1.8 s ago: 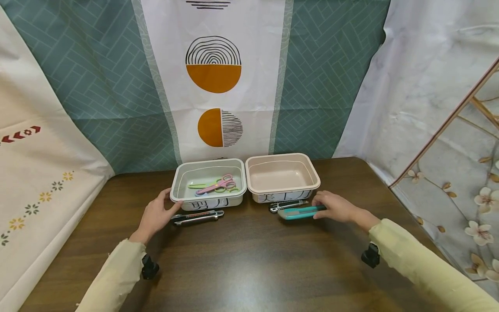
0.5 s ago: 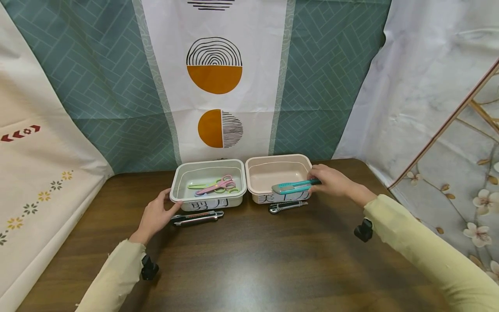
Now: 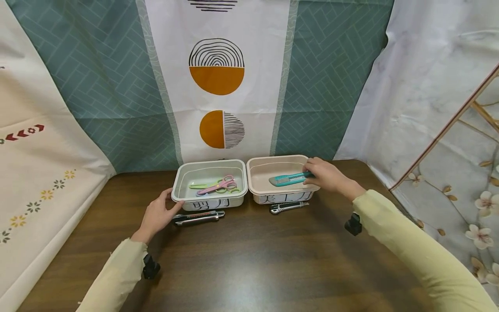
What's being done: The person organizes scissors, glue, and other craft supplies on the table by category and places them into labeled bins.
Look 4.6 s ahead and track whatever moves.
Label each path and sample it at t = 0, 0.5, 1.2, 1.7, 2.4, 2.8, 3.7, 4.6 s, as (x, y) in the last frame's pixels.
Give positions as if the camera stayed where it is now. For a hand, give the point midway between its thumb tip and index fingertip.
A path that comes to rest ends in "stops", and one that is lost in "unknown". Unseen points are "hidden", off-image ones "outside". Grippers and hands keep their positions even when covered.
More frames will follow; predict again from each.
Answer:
teal utility knife: (291, 179) (288, 177) (284, 181) (283, 182) (282, 186) stops
right hand: (302, 180) (298, 177) (292, 179) (291, 180) (287, 177) (288, 176) (295, 184) (290, 208)

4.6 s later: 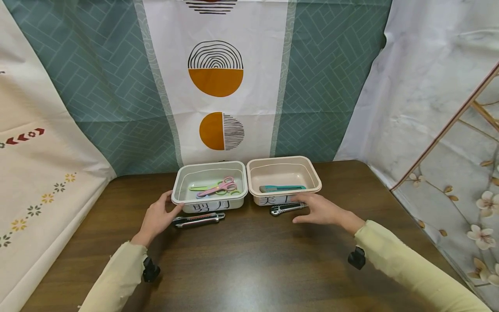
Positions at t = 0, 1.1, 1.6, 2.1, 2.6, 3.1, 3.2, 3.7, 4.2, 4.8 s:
small black and silver utility knife: (289, 207) (289, 207) (288, 211) (288, 213) (288, 215) (287, 217) (287, 217) (288, 213) (290, 206) (292, 188)
right hand: (289, 211) (291, 215) (291, 214) (291, 217) (290, 217) (290, 218) (290, 218) (291, 214) (293, 205) (297, 188)

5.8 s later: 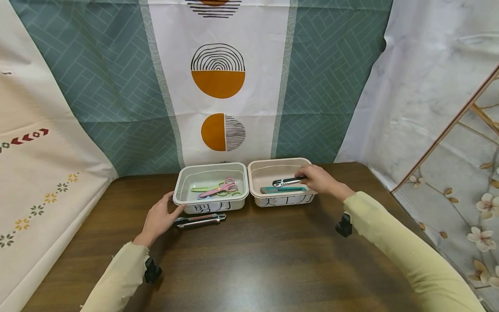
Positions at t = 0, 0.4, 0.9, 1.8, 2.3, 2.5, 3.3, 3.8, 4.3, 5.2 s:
right hand: (296, 180) (294, 180) (294, 182) (290, 182) (288, 181) (287, 182) (258, 194) (236, 209) (217, 223) (209, 222)

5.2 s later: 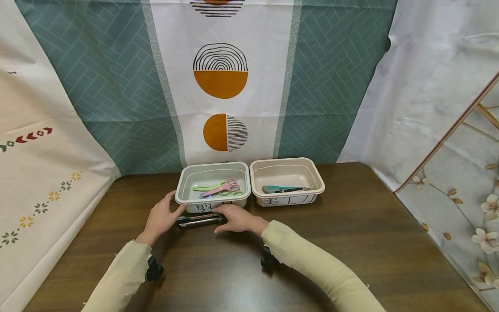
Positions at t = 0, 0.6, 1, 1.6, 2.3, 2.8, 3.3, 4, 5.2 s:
large black and orange utility knife: (202, 220) (201, 223) (201, 224) (203, 226) (214, 227) (219, 225) (227, 219) (247, 206) (287, 181)
right hand: (210, 222) (207, 227) (206, 228) (210, 230) (222, 230) (229, 228) (240, 223) (258, 209) (294, 182)

